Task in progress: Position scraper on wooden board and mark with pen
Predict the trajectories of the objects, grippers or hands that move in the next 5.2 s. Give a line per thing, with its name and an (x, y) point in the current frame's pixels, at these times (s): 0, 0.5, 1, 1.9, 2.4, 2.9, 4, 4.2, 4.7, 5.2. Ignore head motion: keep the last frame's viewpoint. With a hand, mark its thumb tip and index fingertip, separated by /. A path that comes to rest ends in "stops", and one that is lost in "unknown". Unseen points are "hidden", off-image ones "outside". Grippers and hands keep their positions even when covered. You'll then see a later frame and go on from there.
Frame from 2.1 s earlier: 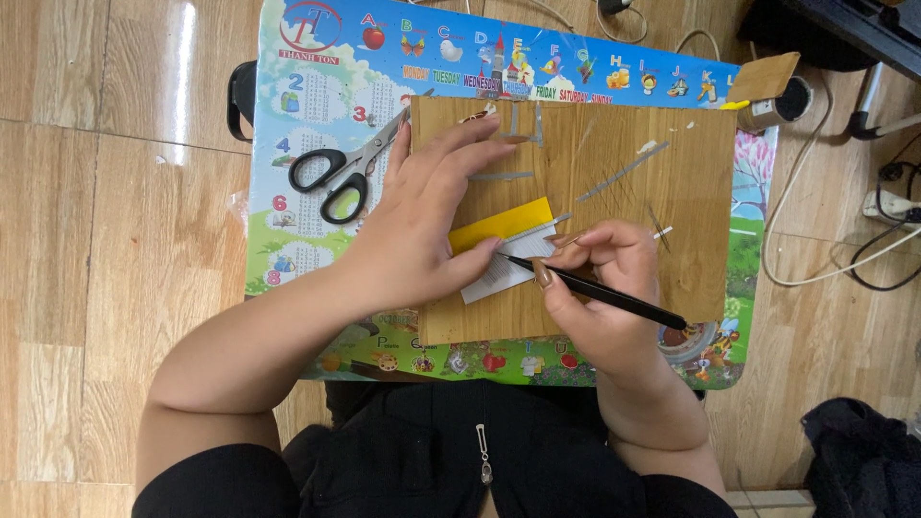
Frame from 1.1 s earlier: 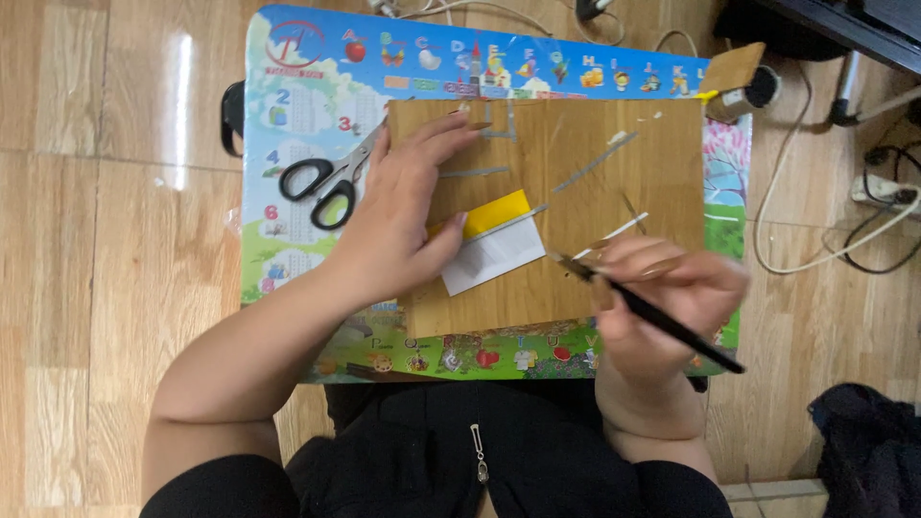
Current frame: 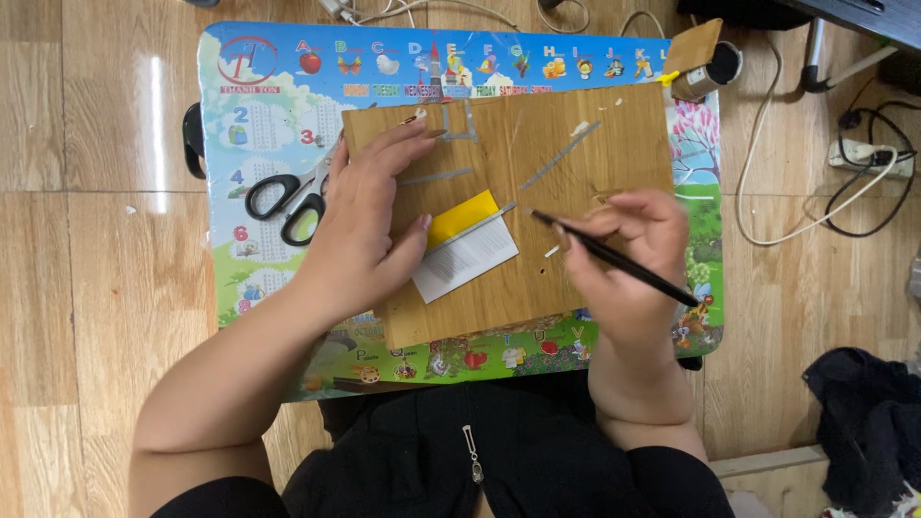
black pen-like tweezers: (616, 259) (557, 274) (556, 280) (553, 282) (554, 282) (555, 282) (548, 281) (549, 281) (555, 285) (643, 228)
left hand: (417, 221)/(429, 149) (416, 226)/(433, 155) (417, 229)/(434, 159) (425, 235)/(436, 159) (444, 243)/(438, 159) (455, 246)/(440, 157) (435, 231)/(439, 155) (437, 231)/(440, 155) (448, 236)/(441, 155) (449, 226)/(440, 146)
right hand: (562, 233)/(610, 202) (503, 264)/(518, 245) (507, 267)/(523, 256) (501, 268)/(542, 227) (500, 267)/(541, 231) (503, 267)/(532, 242) (492, 267)/(535, 225) (494, 266)/(536, 225) (505, 273)/(546, 233) (596, 207)/(655, 162)

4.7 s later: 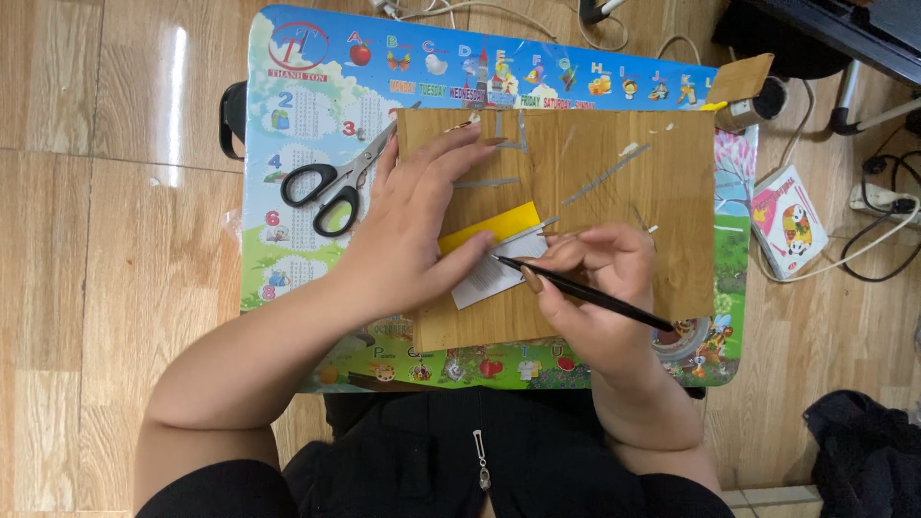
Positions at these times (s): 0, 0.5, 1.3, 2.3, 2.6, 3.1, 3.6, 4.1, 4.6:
black pen-like tweezers: (587, 294) (677, 247) (670, 251) (616, 281) stops
left hand: (484, 234)/(489, 153) (486, 224)/(488, 144) (486, 221)/(488, 143) (475, 210)/(487, 141) (478, 213)/(491, 146) (479, 215)/(492, 150) (487, 227)/(495, 153) (494, 239)/(498, 152) (487, 236)/(497, 150)
right hand: (536, 277)/(584, 241) (631, 221)/(698, 183) (628, 228)/(679, 187) (560, 268)/(589, 234) (554, 267)/(567, 262) (553, 272)/(592, 227) (555, 271)/(573, 252) (553, 272)/(584, 231) (551, 271)/(586, 224)

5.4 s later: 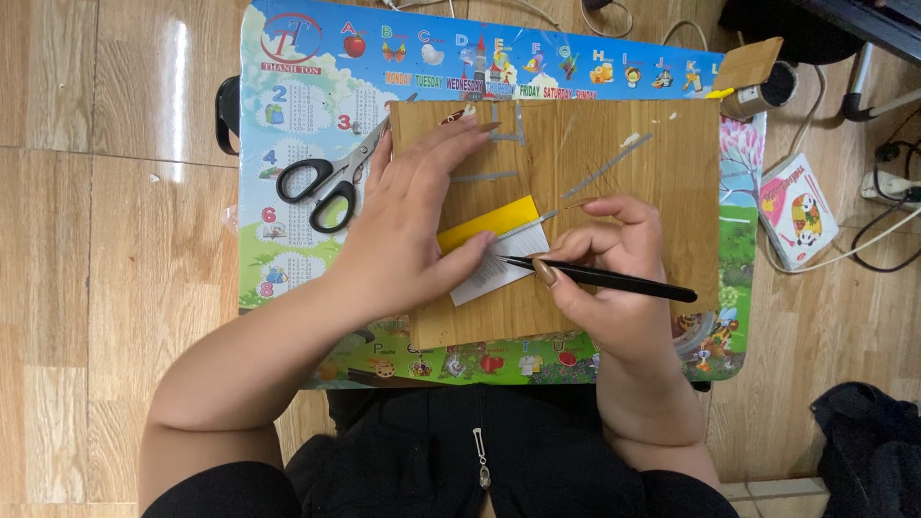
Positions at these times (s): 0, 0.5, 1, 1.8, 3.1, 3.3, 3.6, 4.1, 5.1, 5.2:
black pen-like tweezers: (603, 279) (699, 257) (681, 240) (619, 272) (615, 280) (614, 281) (613, 282) (611, 281) (659, 312) (696, 288)
left hand: (488, 237)/(483, 141) (475, 216)/(475, 129) (477, 212)/(474, 126) (475, 204)/(479, 129) (477, 217)/(481, 136) (483, 225)/(487, 138) (489, 232)/(487, 137) (495, 238)/(489, 137) (472, 216)/(477, 128) (466, 210)/(476, 126)
right hand: (543, 266)/(570, 235) (642, 228)/(743, 194) (635, 216)/(711, 165) (560, 260)/(607, 205) (555, 268)/(604, 223) (554, 268)/(603, 220) (554, 268)/(601, 221) (553, 267)/(599, 219) (609, 280)/(704, 258) (648, 247)/(752, 232)

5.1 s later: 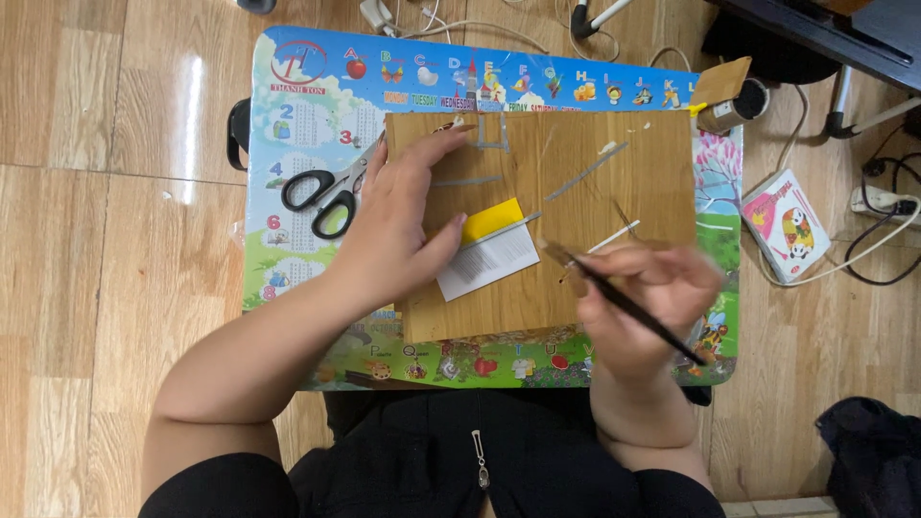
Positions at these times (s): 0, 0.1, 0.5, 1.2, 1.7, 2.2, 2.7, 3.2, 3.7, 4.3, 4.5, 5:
black pen-like tweezers: (627, 305) (661, 282) (670, 245) (658, 240) (654, 237) (659, 240) (631, 252) (635, 254) (612, 291) (590, 293) stops
right hand: (582, 278)/(664, 254) (617, 247)/(706, 230) (628, 211)/(705, 187) (608, 216)/(684, 176) (612, 214)/(679, 169) (613, 215)/(682, 178) (595, 226)/(653, 182) (599, 225)/(654, 182) (552, 275)/(604, 218) (536, 277)/(579, 223) stops

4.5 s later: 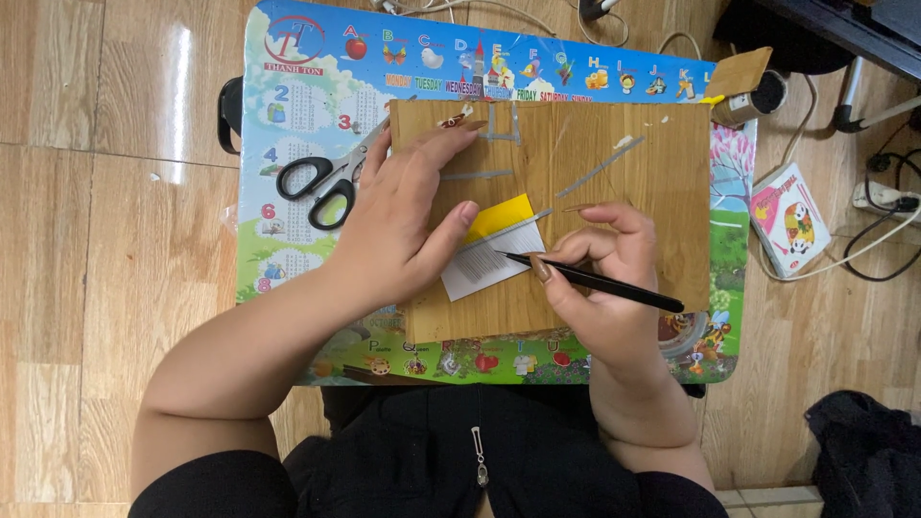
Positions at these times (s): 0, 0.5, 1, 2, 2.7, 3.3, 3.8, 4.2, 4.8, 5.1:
black pen-like tweezers: (597, 282) (596, 283) (596, 282) (581, 279) (580, 278) (588, 280) (587, 285) (576, 283) stops
left hand: (469, 207)/(472, 133) (471, 209)/(472, 133) (481, 228)/(479, 139) (462, 212)/(478, 138) stops
right hand: (545, 267)/(592, 213) (544, 267)/(592, 215) (542, 265)/(581, 226) (530, 263)/(562, 222) (530, 262)/(550, 230) (537, 263)/(579, 220) (539, 265)/(582, 224) (532, 267)/(567, 225) stops

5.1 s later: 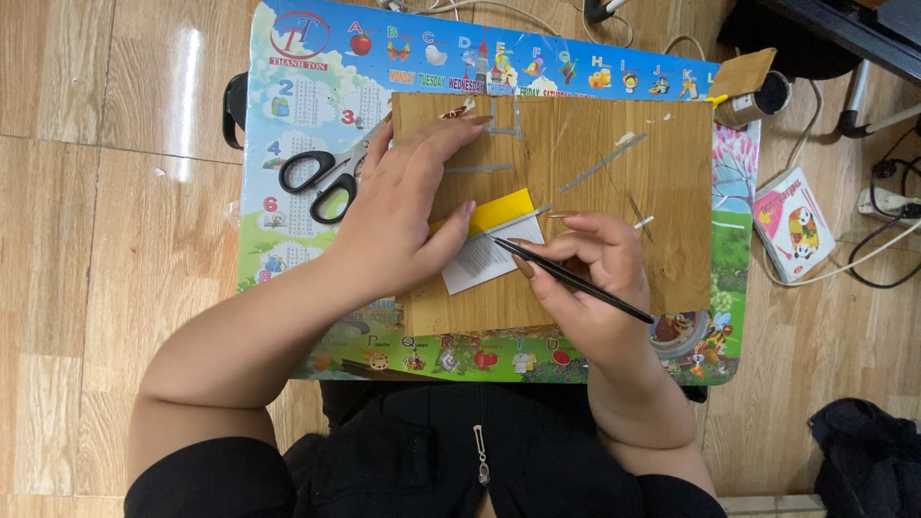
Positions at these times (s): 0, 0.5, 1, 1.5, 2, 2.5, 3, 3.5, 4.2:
black pen-like tweezers: (576, 281) (577, 282) (577, 282) (576, 282) (577, 282) (577, 284) (578, 284) (707, 221) (700, 213)
right hand: (527, 265)/(566, 224) (528, 267)/(566, 226) (530, 266)/(569, 225) (528, 264)/(567, 224) (528, 266)/(568, 225) (527, 265)/(567, 225) (529, 267)/(568, 229) (671, 208)/(698, 198) (650, 189)/(672, 179)

